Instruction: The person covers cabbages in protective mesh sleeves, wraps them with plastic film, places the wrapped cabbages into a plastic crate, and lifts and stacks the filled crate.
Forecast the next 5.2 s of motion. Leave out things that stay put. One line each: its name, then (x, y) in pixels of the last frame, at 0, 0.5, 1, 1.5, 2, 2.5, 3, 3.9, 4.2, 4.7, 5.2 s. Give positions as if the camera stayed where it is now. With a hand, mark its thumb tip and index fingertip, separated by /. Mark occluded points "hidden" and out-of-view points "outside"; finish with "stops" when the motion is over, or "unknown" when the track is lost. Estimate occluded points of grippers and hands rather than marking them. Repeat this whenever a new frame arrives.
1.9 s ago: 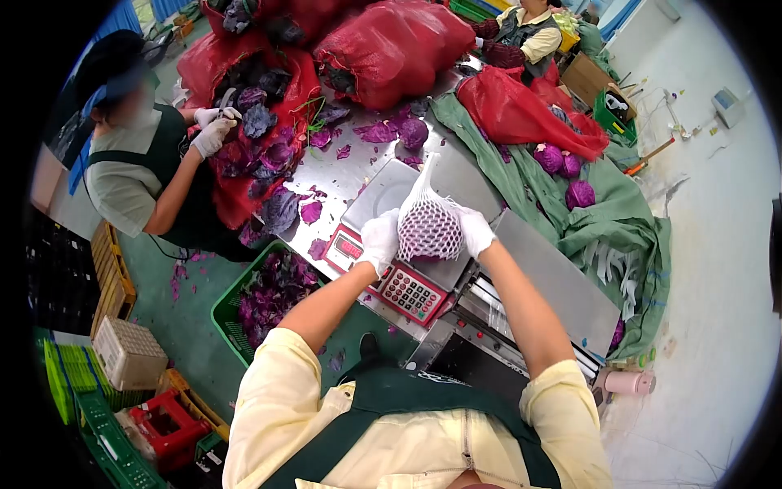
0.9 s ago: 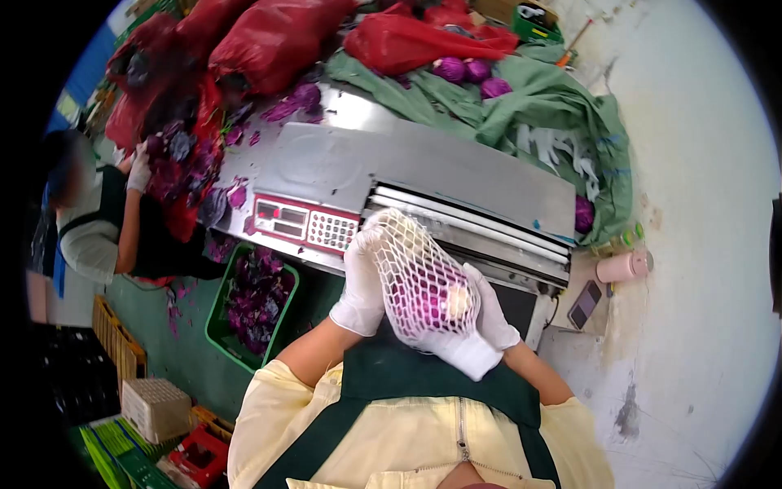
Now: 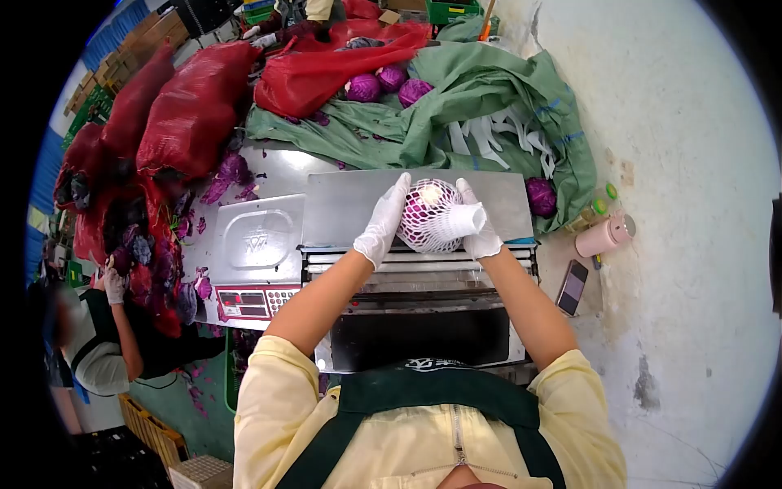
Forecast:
purple cabbage in white mesh sleeve: (430, 216) (437, 211) (437, 211) (437, 196) (454, 342) (468, 340) (451, 371) outside outside outside outside
clear plastic film sheet: (415, 271) (436, 266) (447, 279) (436, 204) (448, 328) (467, 339) (448, 371) outside outside outside outside
left hand: (406, 173)/(417, 189) (323, 266)/(345, 234) (356, 275)/(365, 280) (430, 211)/(412, 163) (433, 307)/(453, 341) (389, 344)/(397, 349) (447, 363)/(457, 360) outside outside outside outside
right hand: (464, 178)/(435, 187) (535, 260)/(522, 234) (527, 274)/(529, 281) (451, 220)/(451, 170) (483, 356)/(461, 344) (522, 353)/(511, 359) (462, 370)/(455, 361) outside outside outside outside

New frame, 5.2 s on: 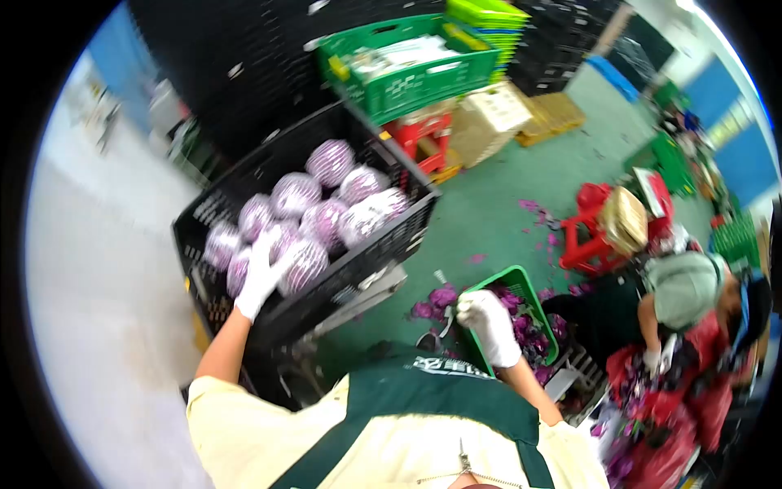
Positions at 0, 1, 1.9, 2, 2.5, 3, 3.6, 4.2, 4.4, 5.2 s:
purple cabbage in white mesh sleeve: (301, 265) (303, 256) (556, 211) (553, 214) (555, 128) (558, 102) (562, 123) (548, 69) (542, 3) hidden
black plastic crate of mesh-sleeved cabbages: (305, 232) (313, 217) (569, 193) (569, 195) (561, 146) (571, 111) (569, 126) (553, 67) (539, 3) (530, 3)
left hand: (289, 261)/(276, 231) (189, 259)/(203, 270) (494, 93)/(488, 109) (494, 96)/(487, 113) (524, 65)/(519, 73) (527, 54)/(521, 63) (525, 74)/(519, 81) (514, 27)/(510, 32) outside outside
right hand: (476, 300)/(467, 298) (397, 140)/(397, 133) (657, 269)/(654, 261) (656, 274)/(654, 267) (646, 197)/(642, 197) (641, 154)/(640, 156) (633, 162)/(631, 160) (623, 98)/(623, 98) (599, 14)/(599, 15) (585, 1)/(587, 2)

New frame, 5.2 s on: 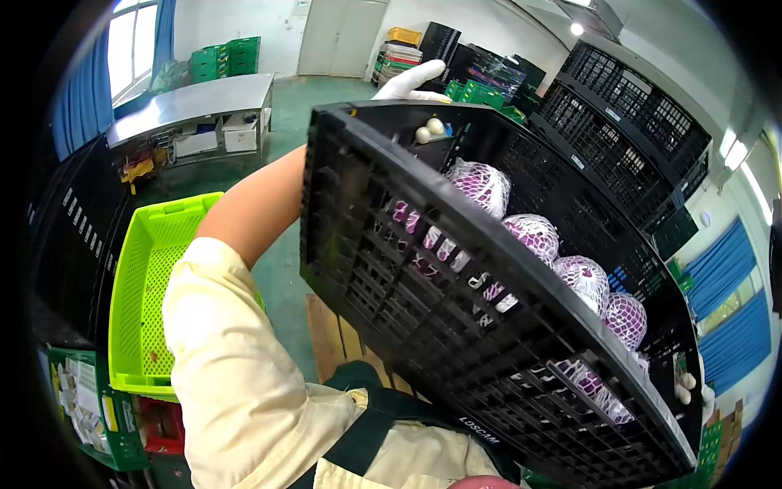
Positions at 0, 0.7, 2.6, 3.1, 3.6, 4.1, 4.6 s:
black plastic crate of mesh-sleeved cabbages: (507, 287) (545, 155) (662, 200) hidden hidden hidden hidden
left hand: (430, 93)/(449, 95) (497, 47)/(501, 52) (677, 211)/(676, 218) (686, 320)/(682, 329) (676, 431)/(669, 436) outside outside
right hand: (683, 344)/(678, 327) (629, 213)/(627, 216) (665, 225)/(666, 222) (624, 393)/(617, 396) (591, 477)/(588, 475) outside outside

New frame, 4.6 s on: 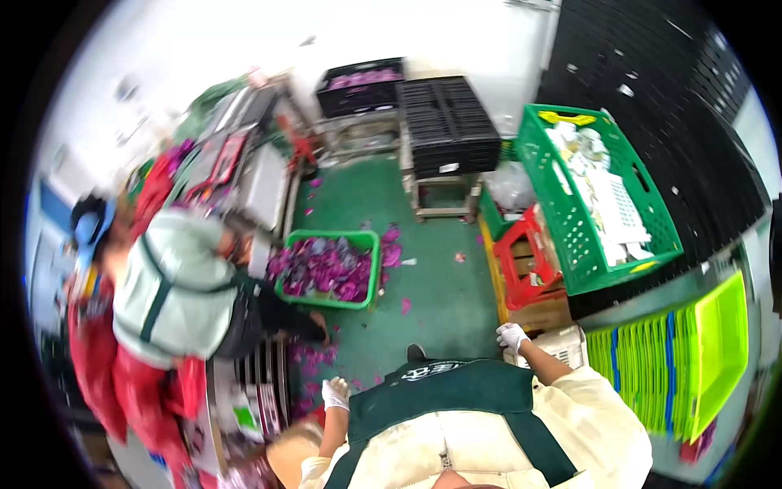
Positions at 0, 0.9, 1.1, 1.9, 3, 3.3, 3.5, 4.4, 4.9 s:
black plastic crate of film-wrapped cabbages: (360, 87) (360, 87) (360, 87) (360, 87) (375, 91) (374, 85) (380, 57) (489, 54) (486, 107)
film-wrapped purple cabbage: hidden hidden hidden hidden (367, 78) (365, 71) (365, 39) (493, 20) (510, 81)
left hand: (322, 375)/(338, 373) (386, 157)/(393, 171) (401, 139)/(407, 153) (353, 85)/(359, 91) (337, 85)/(337, 89) (334, 80)/(334, 83) (334, 52)/(334, 54) (490, 5)/(485, 8) (568, 59)/(561, 62)
right hand: (495, 328)/(492, 330) (490, 145)/(488, 147) (489, 125)/(487, 128) (432, 113)/(447, 109) (410, 74)/(412, 76) (406, 65)/(407, 67) (406, 31)/(408, 33) (462, 67)/(460, 74) (371, 136)/(369, 135)

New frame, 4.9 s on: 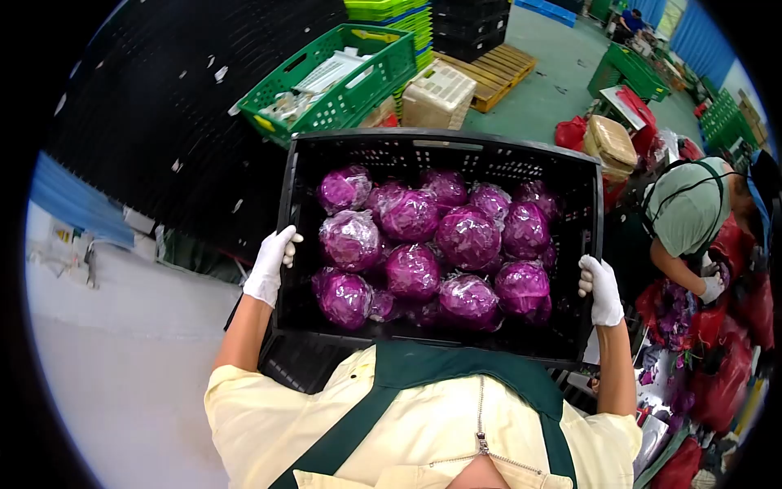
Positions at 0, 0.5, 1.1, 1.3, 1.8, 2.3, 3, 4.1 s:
black plastic crate of film-wrapped cabbages: (437, 248) (514, 165) (451, 146) (448, 144) (420, 116) (427, 121) (469, 59) (498, 31)
film-wrapped purple cabbage: (409, 214) (504, 131) (439, 116) (436, 121) (411, 95) (417, 98) (457, 35) (491, 14)
left hand: (291, 227)/(297, 240) (398, 119)/(398, 132) (359, 112)/(360, 121) unknown
right hand: (584, 258)/(584, 264) (623, 206)/(623, 211) (549, 167)/(549, 172) (539, 155)/(538, 159) (491, 125)/(490, 128) (503, 130)/(502, 134) (533, 53)/(535, 55) (544, 26)/(545, 27)

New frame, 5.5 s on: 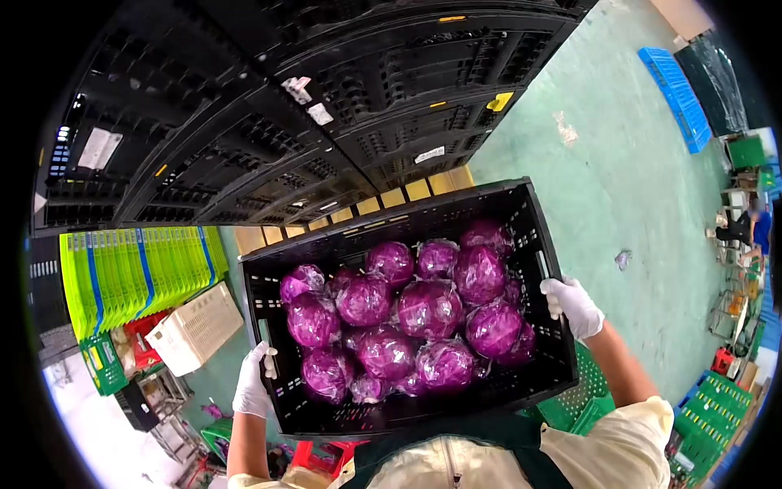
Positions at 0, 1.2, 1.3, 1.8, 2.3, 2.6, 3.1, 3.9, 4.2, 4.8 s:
black plastic crate of film-wrapped cabbages: (407, 312) (426, 249) stops
film-wrapped purple cabbage: (364, 300) (406, 221) (403, 219) (398, 229) (357, 296) (339, 415) outside outside outside outside
left hand: (262, 339)/(271, 351) (354, 254)/(355, 261) (355, 258)/(346, 258) (386, 268)/(383, 262) (335, 295)/(345, 279) (310, 418)/(316, 387) outside outside outside outside
right hand: (543, 283)/(547, 287) (494, 209)/(500, 200) (467, 208)/(469, 188) (405, 241)/(394, 218) (361, 286)/(356, 272) (337, 420)/(334, 392) outside outside outside outside

